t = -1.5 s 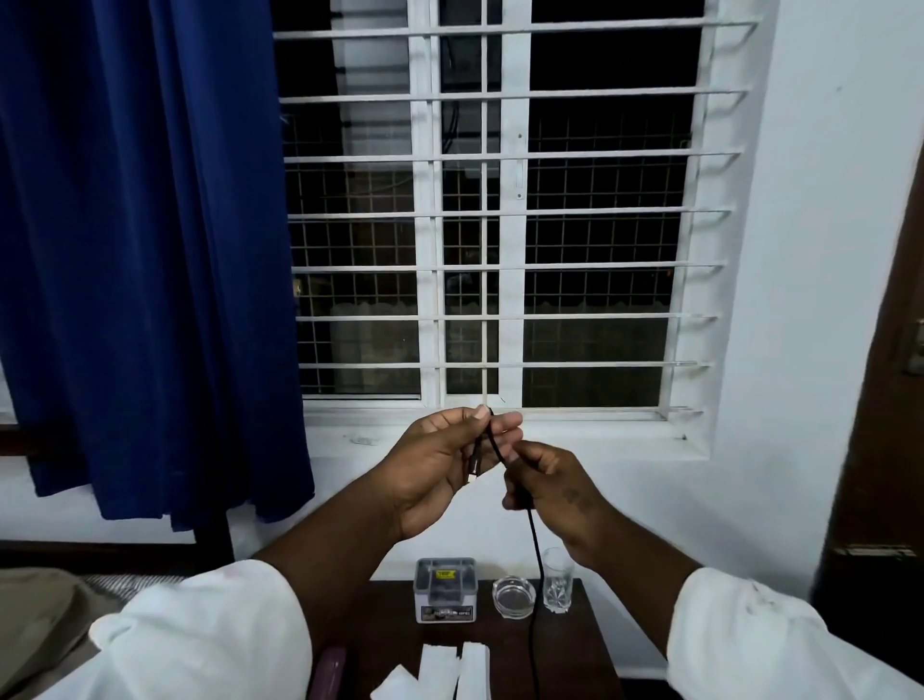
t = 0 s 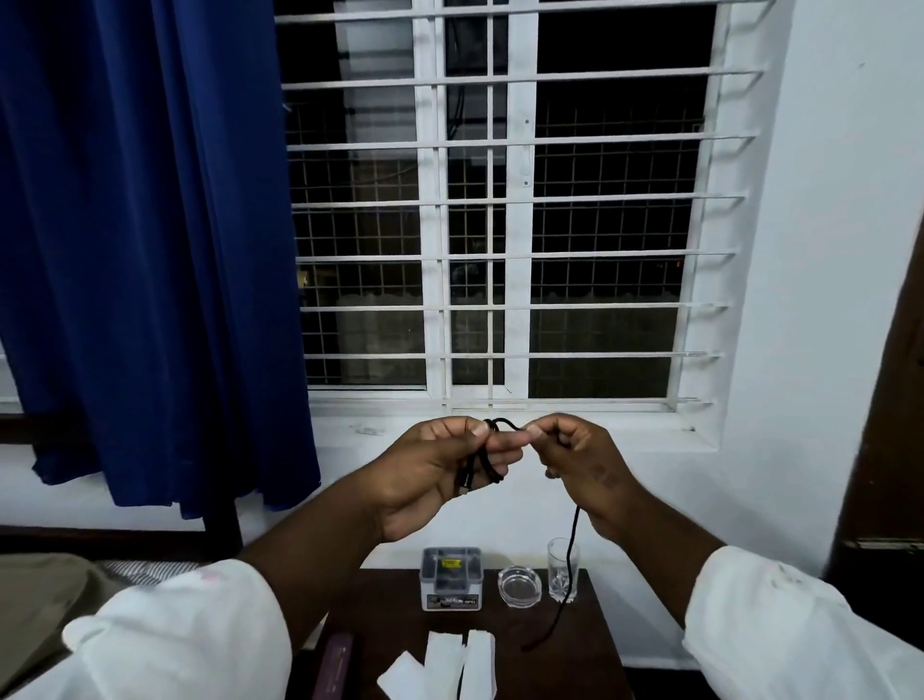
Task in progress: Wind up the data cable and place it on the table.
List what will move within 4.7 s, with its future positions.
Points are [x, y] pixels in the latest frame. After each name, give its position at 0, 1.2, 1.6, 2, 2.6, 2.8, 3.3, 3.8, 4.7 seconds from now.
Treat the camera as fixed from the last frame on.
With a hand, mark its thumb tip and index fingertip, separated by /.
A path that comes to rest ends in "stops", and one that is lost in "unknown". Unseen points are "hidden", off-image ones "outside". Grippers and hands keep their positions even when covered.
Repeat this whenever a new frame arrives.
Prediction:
black data cable: [487, 452] [449, 480] [465, 477] [460, 463] [435, 492] [440, 497] [457, 500] [457, 476] [443, 500]
left hand: [488, 433]/[494, 448] [453, 463]/[465, 486] [468, 458]/[482, 482] [456, 435]/[479, 447] [442, 473]/[435, 495] [446, 479]/[445, 505] [461, 476]/[468, 502] [449, 437]/[459, 463] [437, 459]/[445, 493]
right hand: [528, 429]/[523, 437] [467, 459]/[464, 476] [497, 438]/[497, 451] [479, 479]/[470, 494] [445, 493]/[459, 519] [448, 480]/[460, 500] [476, 450]/[488, 472] [480, 484]/[469, 494] [454, 502]/[467, 478]

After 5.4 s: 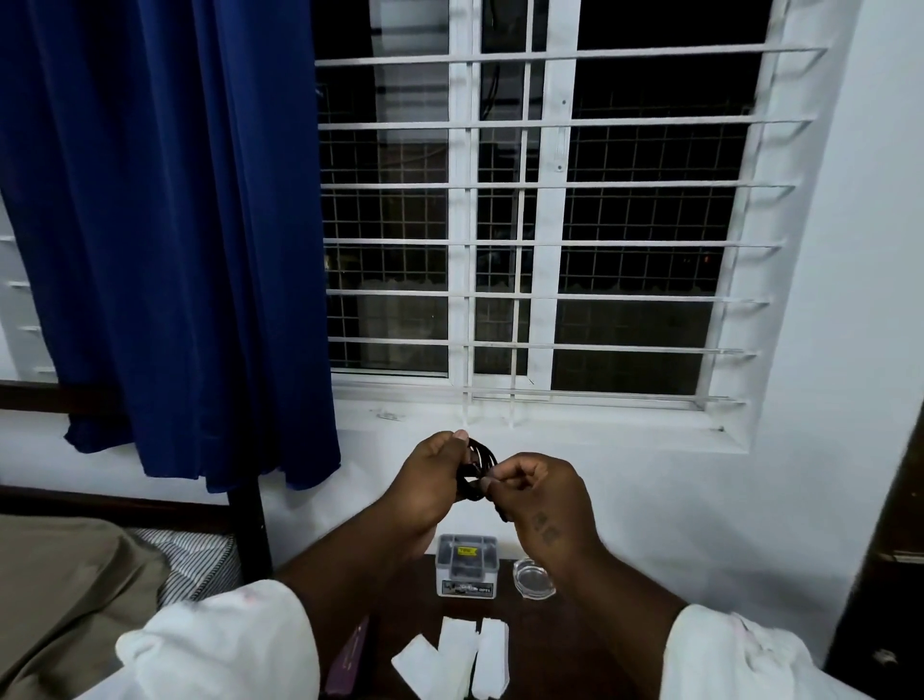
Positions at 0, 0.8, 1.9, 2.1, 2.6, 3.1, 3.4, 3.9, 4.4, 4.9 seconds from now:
black data cable: [478, 471] [477, 469] [480, 474] [481, 477] [492, 477] [491, 496] [498, 492] [502, 483] stops
left hand: [462, 435]/[479, 459] [459, 434]/[474, 450] [462, 431]/[470, 462] [464, 430]/[472, 465] [464, 442]/[487, 467] [492, 453]/[489, 484] [489, 452]/[479, 487] [491, 443]/[484, 481] stops
right hand: [485, 483]/[486, 487] [471, 481]/[501, 460] [494, 475]/[480, 479] [494, 467]/[478, 476] [509, 457]/[496, 458] [501, 466]/[489, 472] [521, 455]/[493, 470] [529, 474]/[527, 477] [530, 461]/[533, 461] [521, 475]/[526, 470]

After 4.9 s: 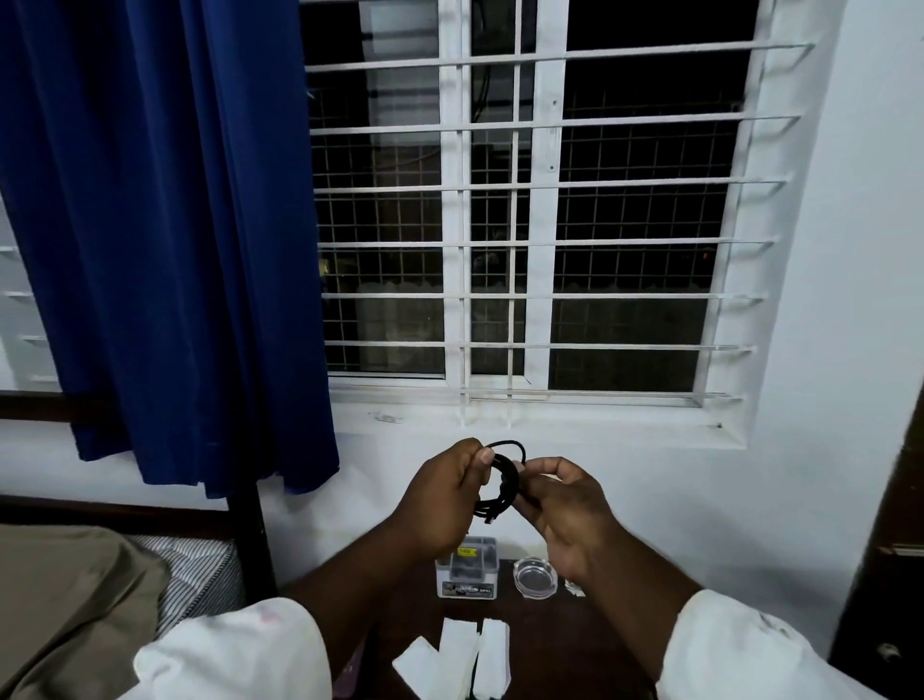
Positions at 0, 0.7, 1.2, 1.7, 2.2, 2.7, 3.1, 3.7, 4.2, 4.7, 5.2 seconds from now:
black data cable: [500, 483] [503, 467] [501, 439] [480, 437] [482, 454] [491, 492] [490, 488] [493, 488] [504, 498] [503, 488] [486, 474]
left hand: [489, 445]/[482, 482] [490, 429]/[485, 467] [486, 413]/[479, 440] [449, 404]/[466, 436] [461, 430]/[477, 449] [493, 469]/[494, 478] [485, 470]/[494, 477] [474, 480]/[479, 480] [476, 503]/[486, 491] [473, 500]/[484, 481] [460, 466]/[464, 477]
right hand: [515, 475]/[520, 470] [503, 474]/[501, 466] [494, 449]/[461, 466] [481, 523]/[480, 532] [523, 498]/[518, 497] [522, 491]/[513, 493] [520, 474]/[501, 475] [501, 487]/[506, 469] [512, 491]/[503, 468] [511, 481]/[508, 468] [500, 494]/[497, 492]

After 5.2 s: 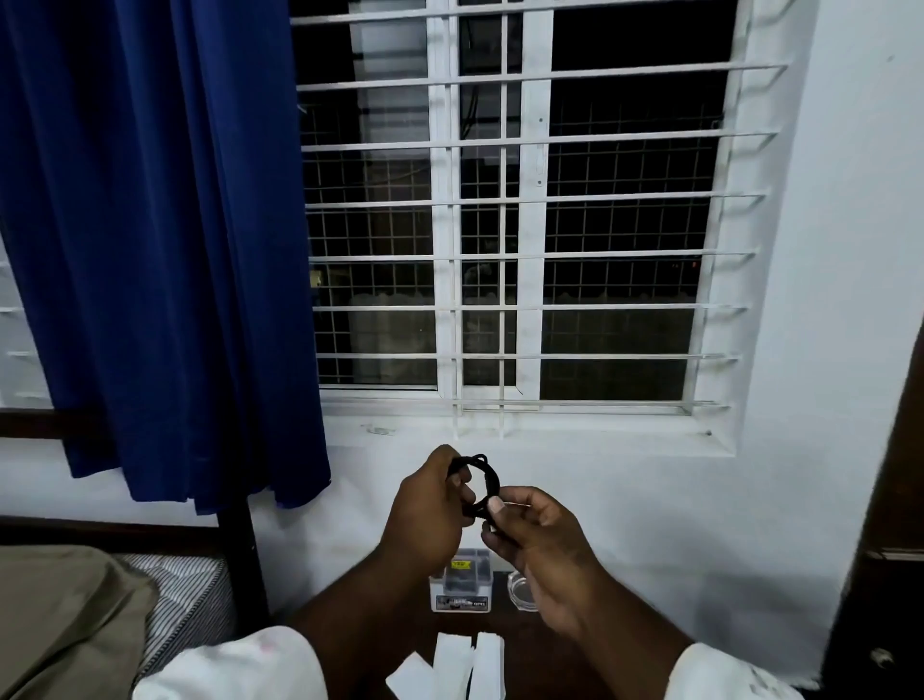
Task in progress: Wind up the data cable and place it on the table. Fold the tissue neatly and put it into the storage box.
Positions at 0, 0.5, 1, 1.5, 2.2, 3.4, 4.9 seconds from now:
black data cable: [476, 486] [478, 508] [455, 544] [387, 590] [372, 589] stops
left hand: [450, 478]/[454, 490] [446, 527]/[460, 507] [437, 546]/[431, 544] [373, 599]/[370, 593] [363, 587]/[359, 587] [336, 597]/[347, 584] [413, 696]/[402, 694]
right hand: [490, 506]/[487, 504] [498, 503]/[499, 493] [468, 558]/[466, 560] [400, 599]/[408, 594] [382, 590]/[388, 591] [387, 611]/[394, 603] [450, 679]/[455, 667]

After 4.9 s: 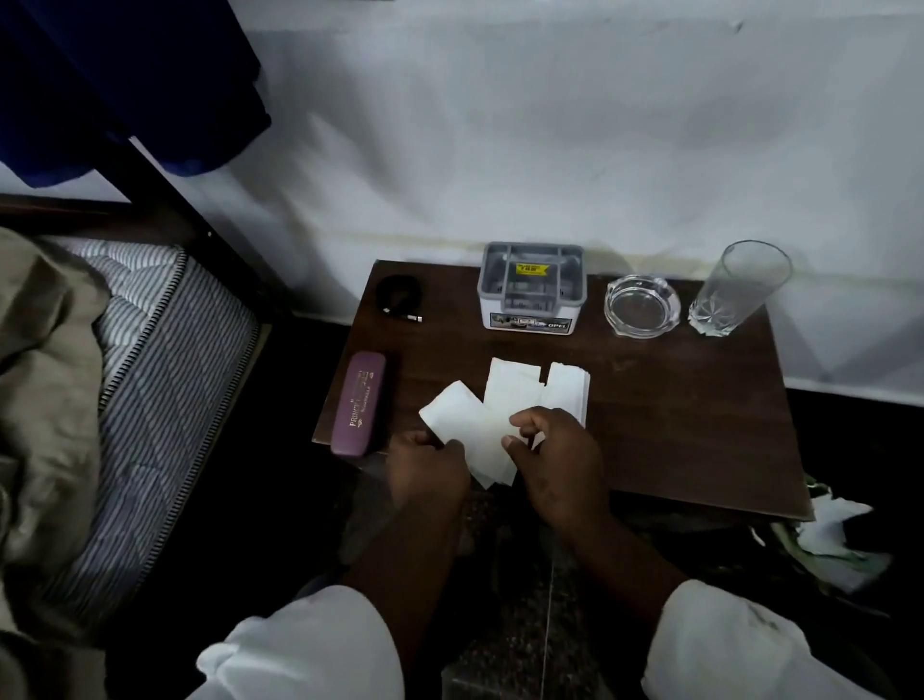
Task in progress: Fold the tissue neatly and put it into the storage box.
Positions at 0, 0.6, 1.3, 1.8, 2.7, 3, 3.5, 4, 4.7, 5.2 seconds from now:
white folded tissue: [459, 423] [463, 418] [466, 407] [463, 417] [485, 420] [499, 433] [487, 400] [476, 406] [493, 414] [510, 423]
white folded tissue: [508, 411] [508, 411] [512, 405] [514, 415] [525, 404] [514, 383] [506, 413] [491, 405] [508, 414] [526, 452]
white folded tissue: [566, 393] [566, 393] [566, 393] [566, 393] [566, 393] [566, 393] [566, 393] [566, 393] [563, 411] [542, 383]
left hand: [454, 442]/[438, 439] [470, 436]/[457, 439] [459, 415]/[441, 392] [472, 446]/[464, 420] [473, 437]/[470, 397] [486, 434]/[485, 397] [485, 389]/[500, 390] [475, 409]/[457, 358] [495, 414]/[461, 360] [511, 430]/[501, 364]
right hand: [506, 437]/[514, 421] [501, 446]/[512, 428] [520, 438]/[522, 425] [525, 436]/[537, 442] [534, 413]/[530, 393] [530, 395]/[528, 365] [524, 430]/[514, 392] [577, 410]/[604, 400] [568, 432]/[577, 421] [546, 390]/[547, 358]

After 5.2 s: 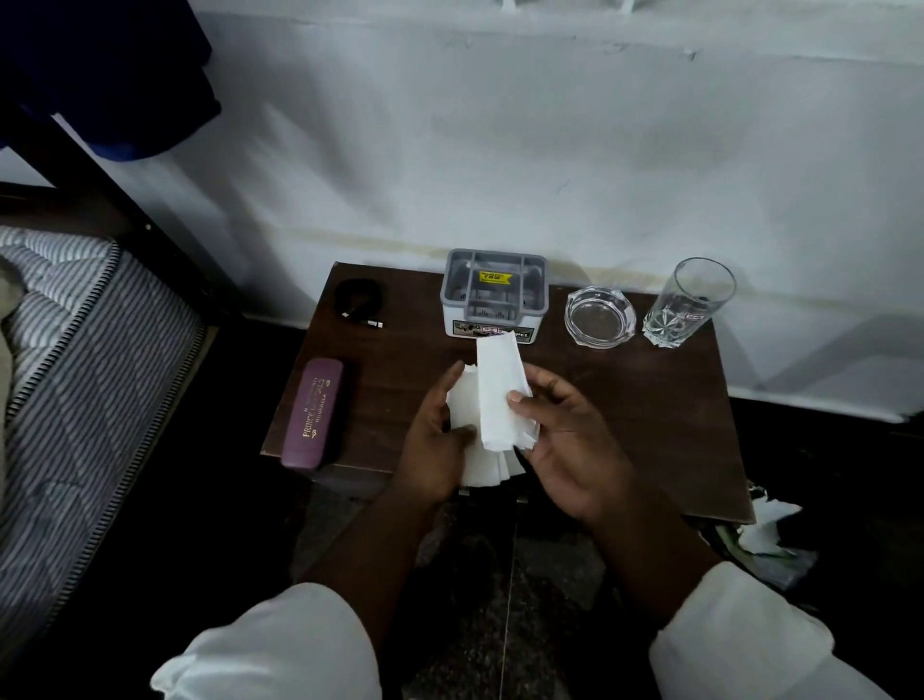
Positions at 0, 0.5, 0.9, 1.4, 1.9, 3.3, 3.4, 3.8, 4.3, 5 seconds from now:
white folded tissue: [504, 393] [482, 420] [456, 418] [453, 386] [453, 389] [448, 408] [451, 410] hidden hidden hidden
white folded tissue: [485, 385] [485, 385] [485, 385] [485, 385] [488, 368] [501, 338] [487, 340] [449, 393] [441, 386] [482, 388]
left hand: [472, 440]/[463, 373] [456, 402]/[445, 372] [463, 416]/[441, 379] [449, 421]/[439, 378] [447, 404]/[445, 383] [460, 416]/[430, 365] [464, 415]/[435, 364] [432, 386]/[440, 370] [466, 404]/[435, 365] [480, 413]/[452, 378]
right hand: [508, 400]/[509, 367] [478, 434]/[502, 384] [502, 404]/[518, 372] [496, 387]/[506, 368] [511, 385]/[523, 369] [535, 352]/[557, 321] [522, 356]/[537, 326] [475, 405]/[492, 349] [463, 386]/[489, 380] [545, 374]/[521, 384]

